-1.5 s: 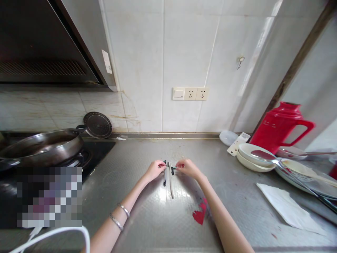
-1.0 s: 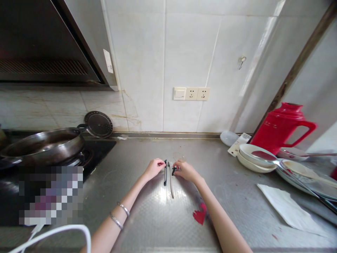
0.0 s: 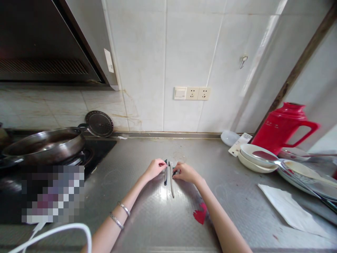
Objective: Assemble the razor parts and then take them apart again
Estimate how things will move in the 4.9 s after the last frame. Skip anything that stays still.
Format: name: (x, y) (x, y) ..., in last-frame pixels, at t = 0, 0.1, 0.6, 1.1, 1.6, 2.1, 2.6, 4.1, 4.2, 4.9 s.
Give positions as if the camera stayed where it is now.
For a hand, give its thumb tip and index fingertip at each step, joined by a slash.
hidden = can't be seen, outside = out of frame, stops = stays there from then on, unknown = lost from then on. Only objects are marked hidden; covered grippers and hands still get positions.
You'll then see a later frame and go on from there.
black and silver razor handle: (166, 176) (166, 176) (166, 176) (166, 176) (166, 176) (166, 176) (166, 176) (180, 165) (191, 165) (211, 172)
clear case of razor cartridges: (175, 171) (175, 172) (171, 161) (169, 163) (172, 163) (176, 165) stops
dark green razor head: (166, 162) (166, 162) (166, 162) (166, 162) (166, 162) (166, 162) (166, 162) (177, 154) (187, 153) (205, 160)
left hand: (167, 165)/(168, 167) (167, 165)/(167, 167) (171, 166)/(172, 158) (169, 165)/(172, 164) (168, 168)/(172, 166) (167, 165)/(169, 165) (167, 165)/(168, 166) (179, 175)/(175, 179) (179, 177)/(173, 181) (171, 177)/(169, 181)
right hand: (174, 177)/(173, 174) (175, 177)/(173, 174) (175, 164)/(173, 156) (173, 164)/(171, 161) (175, 165)/(173, 164) (179, 165)/(177, 164) (179, 165)/(176, 164) (181, 165)/(182, 173) (191, 164)/(192, 172) (206, 166)/(209, 170)

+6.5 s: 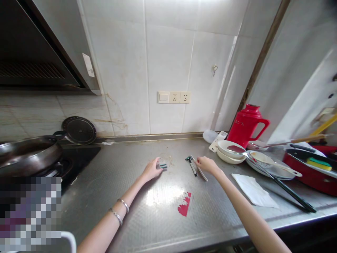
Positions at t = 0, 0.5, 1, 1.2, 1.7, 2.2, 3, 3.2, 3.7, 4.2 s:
clear case of razor cartridges: (163, 165) (179, 170) (206, 161) (205, 161) (202, 162) stops
left hand: (162, 169)/(161, 159) (178, 176)/(178, 160) (154, 167)/(154, 161) (152, 167)/(152, 163) (152, 168)/(153, 165) (152, 170)/(153, 166) (153, 170)/(154, 167) (152, 170)/(154, 167) (142, 168)/(142, 171) (141, 170)/(141, 172)
right hand: (195, 163)/(197, 164) (181, 178)/(176, 166) (209, 167)/(204, 158) (208, 167)/(202, 160) (205, 167)/(199, 159) (199, 166)/(201, 166) (199, 170)/(201, 173) (198, 167)/(200, 170) (173, 167)/(176, 172) (172, 168)/(174, 173)

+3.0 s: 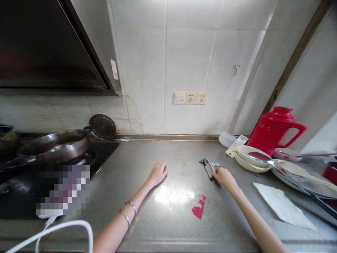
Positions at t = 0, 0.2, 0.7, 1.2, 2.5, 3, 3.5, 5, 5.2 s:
black and silver razor handle: (207, 171) (207, 171) (207, 171) (207, 171) (206, 169) (183, 162) (175, 164) (168, 166) (168, 165)
white toothbrush: (214, 171) (214, 171) (214, 173) (214, 173) (214, 173) (214, 173) (214, 173) (183, 169) (175, 169)
dark green razor head: (202, 161) (202, 161) (202, 161) (202, 161) (202, 161) (178, 152) (172, 156) (166, 158) (166, 158)
left hand: (167, 168)/(168, 166) (166, 168)/(168, 165) (156, 165)/(156, 168) (156, 167)/(155, 169) (156, 165)/(155, 170) (180, 160)/(177, 168) (176, 164)/(172, 170) (169, 168)/(166, 171) (169, 169)/(166, 171)
right hand: (214, 174)/(216, 177) (214, 171)/(216, 174) (187, 167)/(189, 173) (185, 169)/(188, 174) (209, 173)/(210, 176) (184, 167)/(186, 169) (176, 171)/(178, 173) (183, 170)/(184, 174) (175, 170)/(177, 174)

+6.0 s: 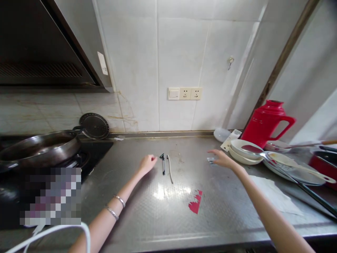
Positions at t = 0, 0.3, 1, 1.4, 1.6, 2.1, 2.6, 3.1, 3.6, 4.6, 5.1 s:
black and silver razor handle: (164, 165) (164, 165) (164, 165) (164, 165) (164, 165) (164, 165) (164, 165) (164, 165) (164, 165) (163, 163) (154, 160)
clear case of razor cartridges: (212, 160) (213, 160) (197, 158) (183, 162) (180, 162) (174, 161) stops
left hand: (157, 158)/(154, 163) (155, 155)/(153, 161) (174, 159)/(173, 154) (181, 169)/(178, 159) (178, 168)/(175, 159) (173, 167)/(170, 160) (170, 160)/(169, 157) (154, 163)/(154, 165) (146, 159)/(145, 163) (166, 160)/(164, 163) (157, 155)/(159, 158)
right hand: (215, 161)/(208, 153) (221, 165)/(212, 154) (202, 162)/(195, 150) (188, 168)/(181, 154) (185, 168)/(179, 154) (180, 166)/(174, 154) (180, 166)/(175, 154) (187, 157)/(189, 162) stops

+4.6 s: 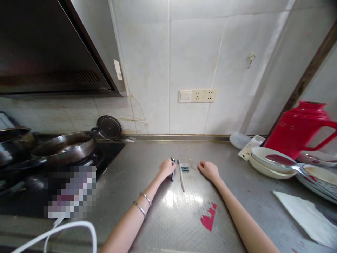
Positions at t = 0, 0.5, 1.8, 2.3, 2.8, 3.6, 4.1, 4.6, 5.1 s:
black and silver razor handle: (173, 171) (165, 167) (164, 168) (164, 169) (164, 168) (167, 163) (163, 161) (166, 160) (167, 161)
dark green razor head: (172, 159) (167, 157) (168, 157) (167, 159) (167, 157) (171, 154) (168, 153) (170, 153) (171, 153)
left hand: (175, 165)/(174, 167) (166, 159)/(168, 162) (168, 158)/(169, 164) (167, 159)/(167, 165) (168, 158)/(168, 165) (171, 157)/(174, 164) (168, 156)/(170, 163) (171, 157)/(172, 164) (172, 157)/(173, 165)
right hand: (200, 164)/(202, 169) (200, 164)/(202, 169) (187, 166)/(191, 173) (204, 165)/(205, 171) (199, 163)/(199, 167) (173, 155)/(172, 157) (171, 153)/(170, 154) (174, 154)/(173, 155) (175, 155)/(174, 155)

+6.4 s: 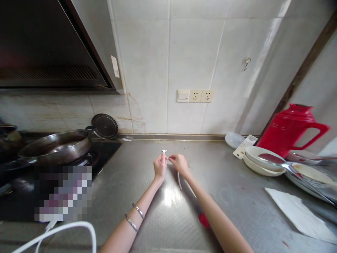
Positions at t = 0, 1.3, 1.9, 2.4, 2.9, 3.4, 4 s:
black and silver razor handle: (163, 157) (171, 161) (171, 162) (173, 163) (172, 163) stops
white toothbrush: (179, 176) (179, 170) (186, 156) stops
left hand: (164, 154)/(167, 161) (175, 161)/(173, 160) (176, 163)/(176, 162) (178, 165)/(178, 164) stops
right hand: (169, 158)/(168, 159) (180, 172)/(181, 176) (189, 158)/(186, 156) stops

